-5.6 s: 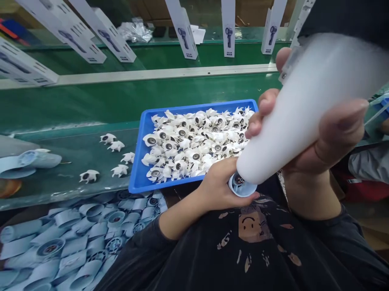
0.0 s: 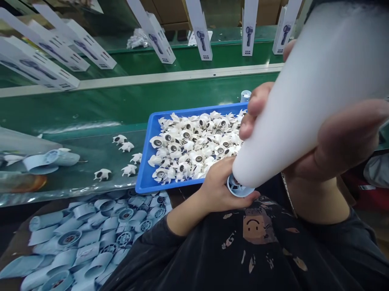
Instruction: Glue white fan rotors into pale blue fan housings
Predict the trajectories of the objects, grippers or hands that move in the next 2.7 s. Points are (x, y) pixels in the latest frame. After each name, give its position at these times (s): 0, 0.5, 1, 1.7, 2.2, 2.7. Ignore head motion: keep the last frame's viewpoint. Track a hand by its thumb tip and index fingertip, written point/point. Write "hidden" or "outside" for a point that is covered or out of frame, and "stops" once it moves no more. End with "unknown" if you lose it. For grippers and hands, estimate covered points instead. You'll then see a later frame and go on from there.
white glue dispenser: hidden (306, 105) (329, 111) stops
pale blue fan housing: (241, 186) (243, 186) (170, 173) (181, 173) (192, 169) (196, 156)
white fan rotor: hidden hidden hidden (224, 147) (207, 168) (204, 158)
left hand: (261, 191)/(247, 177) (261, 193)/(254, 170) (193, 177)/(182, 161) (206, 181)/(201, 158) (208, 170)/(205, 152) (213, 169)/(205, 144)

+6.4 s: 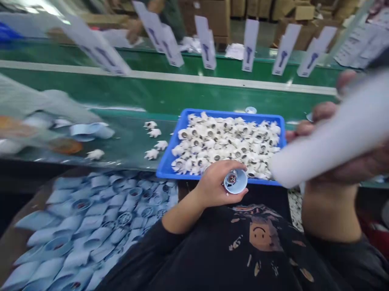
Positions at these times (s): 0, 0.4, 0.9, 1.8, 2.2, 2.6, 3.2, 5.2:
white glue dispenser: (334, 137) (334, 131) (330, 129) (333, 137) (333, 137) (333, 137) (333, 137) hidden
pale blue fan housing: (235, 180) (267, 187) (266, 184) (192, 148) (182, 144) (187, 150) (213, 172) (246, 109)
left hand: (244, 189)/(245, 169) (276, 194)/(270, 179) (274, 190)/(271, 175) (214, 158)/(196, 140) (200, 155)/(190, 138) (209, 164)/(196, 141) (227, 179)/(226, 158) unknown

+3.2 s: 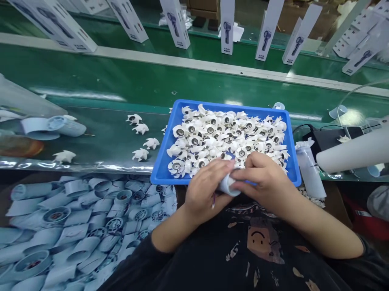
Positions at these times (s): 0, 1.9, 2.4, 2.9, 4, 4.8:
white glue dispenser: (356, 152) hidden (355, 167) (369, 163) (383, 159) (377, 148)
pale blue fan housing: (229, 184) (256, 103) stops
pale blue fan housing: hidden hidden hidden hidden (268, 199) (207, 158)

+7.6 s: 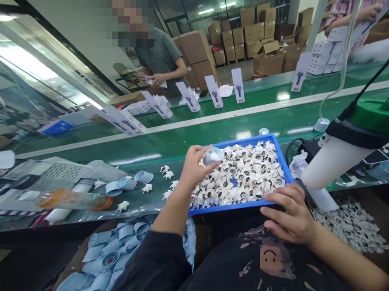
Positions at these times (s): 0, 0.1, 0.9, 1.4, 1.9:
pale blue fan housing: (213, 157) (208, 139) (198, 140) stops
white fan rotor: (213, 155) (207, 138) hidden hidden hidden
white fan rotor: (174, 185) (174, 185) (174, 185) (182, 164) hidden
left hand: (219, 160)/(213, 146) (211, 144)/(206, 134) (173, 192)/(153, 178) (191, 169)/(180, 152) (197, 164)/(199, 153)
right hand: (268, 220)/(262, 211) (270, 224)/(263, 217) (270, 215)/(263, 210) (271, 226)/(263, 217) (259, 220)/(250, 209)

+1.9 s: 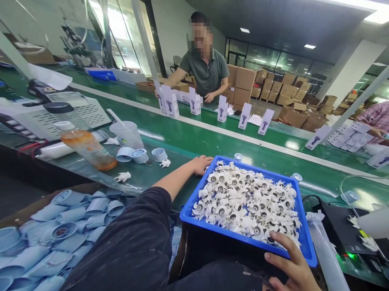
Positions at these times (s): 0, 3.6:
left hand: (209, 174)/(215, 165) (131, 206)/(135, 203)

